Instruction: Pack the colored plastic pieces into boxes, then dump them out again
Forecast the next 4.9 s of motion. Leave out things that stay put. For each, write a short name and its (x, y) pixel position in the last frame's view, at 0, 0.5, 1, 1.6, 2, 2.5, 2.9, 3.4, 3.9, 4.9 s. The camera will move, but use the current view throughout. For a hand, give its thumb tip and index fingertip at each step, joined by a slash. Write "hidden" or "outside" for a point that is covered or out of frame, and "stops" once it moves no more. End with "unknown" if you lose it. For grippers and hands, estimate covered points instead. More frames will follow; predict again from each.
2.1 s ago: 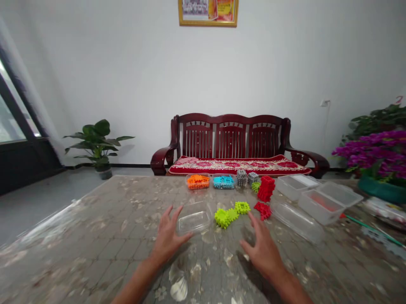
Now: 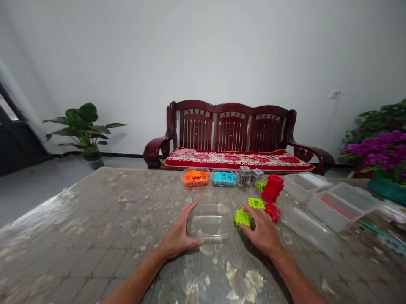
green square frame piece: (242, 219) (241, 214) (207, 227) (204, 226) stops
green square frame piece: hidden hidden hidden hidden hidden (243, 222) (242, 218) (233, 210) (217, 223) (218, 228)
left hand: (203, 241)/(196, 204) (204, 245)/(200, 205) (210, 249)/(200, 204) (209, 248)/(201, 204) (208, 247)/(200, 203) (201, 242)/(197, 202) (201, 240)/(196, 203) (203, 242)/(197, 203) (203, 243)/(197, 203) (201, 240)/(196, 202)
right hand: (245, 224)/(243, 205) (243, 216)/(244, 198) (214, 233)/(202, 214) (212, 232)/(200, 218) (209, 232)/(198, 218) (240, 210)/(238, 202) (244, 226)/(239, 205) (233, 220)/(226, 199) (220, 231)/(210, 214) (261, 210)/(253, 195)

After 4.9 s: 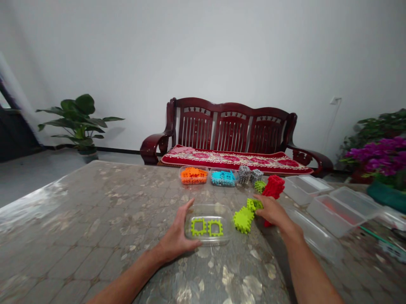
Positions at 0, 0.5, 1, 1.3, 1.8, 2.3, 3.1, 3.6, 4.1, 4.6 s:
green square frame piece: (255, 203) (255, 200) (222, 217) (217, 223) (217, 224) (215, 221) stops
green square frame piece: hidden hidden hidden hidden (253, 207) (253, 205) (206, 222) (199, 222) stops
right hand: (260, 211)/(252, 196) (253, 206)/(250, 192) (222, 225)/(213, 209) (227, 226)/(214, 218) (228, 217)/(214, 219) (258, 210)/(250, 197) (212, 228)/(202, 214) (234, 205)/(227, 202) (244, 229)/(233, 209) (261, 206)/(254, 196)

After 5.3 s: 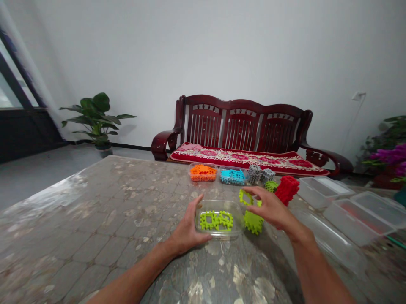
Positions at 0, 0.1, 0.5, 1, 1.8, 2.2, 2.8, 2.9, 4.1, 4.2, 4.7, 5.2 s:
green square frame piece: (247, 198) (236, 204) (224, 218) (224, 218) (224, 218) (224, 218) (224, 218) (224, 218) (224, 218) (224, 218) hidden hidden
green gear piece: hidden hidden hidden hidden (259, 201) (215, 216) (206, 219) stops
green gear piece: hidden hidden hidden hidden hidden hidden hidden (254, 210) (245, 202) (238, 206) (225, 219) (226, 216)
right hand: (249, 207)/(241, 190) (242, 213)/(230, 196) (233, 218)/(223, 207) unknown

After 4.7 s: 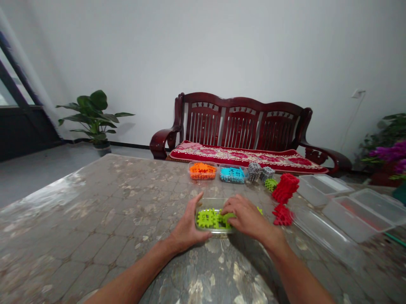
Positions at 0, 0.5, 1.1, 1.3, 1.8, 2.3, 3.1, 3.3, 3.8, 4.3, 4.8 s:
green gear piece: hidden (252, 216) (251, 214) (245, 199) (212, 214) (211, 210) stops
green toothed frame piece: hidden hidden hidden hidden hidden (252, 217) (243, 201) (224, 209) (205, 218) stops
right hand: (232, 218)/(222, 217) (255, 210)/(246, 201) (257, 221)/(246, 204) (246, 209)/(238, 191) (225, 218)/(218, 212) (245, 204)/(239, 203) (244, 210)/(238, 195) (228, 218)/(219, 200) (227, 208)/(217, 201) (253, 230)/(243, 210) (256, 226)/(246, 213)

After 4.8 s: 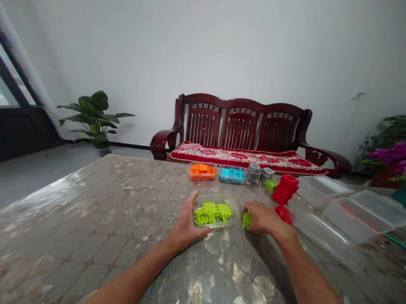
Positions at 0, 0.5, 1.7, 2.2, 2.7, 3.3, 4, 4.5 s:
green gear piece: (247, 220) (252, 211) (224, 217) (228, 216) (228, 216) hidden hidden hidden
green gear piece: hidden hidden (254, 212) (254, 212) (253, 214) (232, 211) (223, 214) (223, 214)
right hand: (256, 226)/(246, 213) (256, 221)/(249, 207) (227, 215)/(213, 216) (258, 208)/(249, 199) (263, 218)/(249, 208) (241, 217)/(226, 201) (241, 206)/(230, 203) (255, 231)/(243, 215)

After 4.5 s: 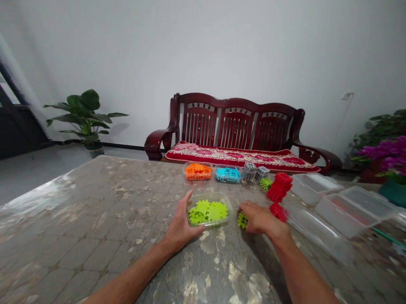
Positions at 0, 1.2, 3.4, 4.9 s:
green gear piece: (243, 220) (218, 210) stops
red gear cube: (283, 182) (283, 182) (283, 181) (240, 181)
left hand: (202, 224)/(192, 192) (207, 232)/(196, 193) (199, 221)/(189, 193) (200, 222)/(190, 193)
right hand: (251, 229)/(239, 214) (237, 193)/(231, 188) (273, 183)/(298, 175) (234, 187)/(241, 177)

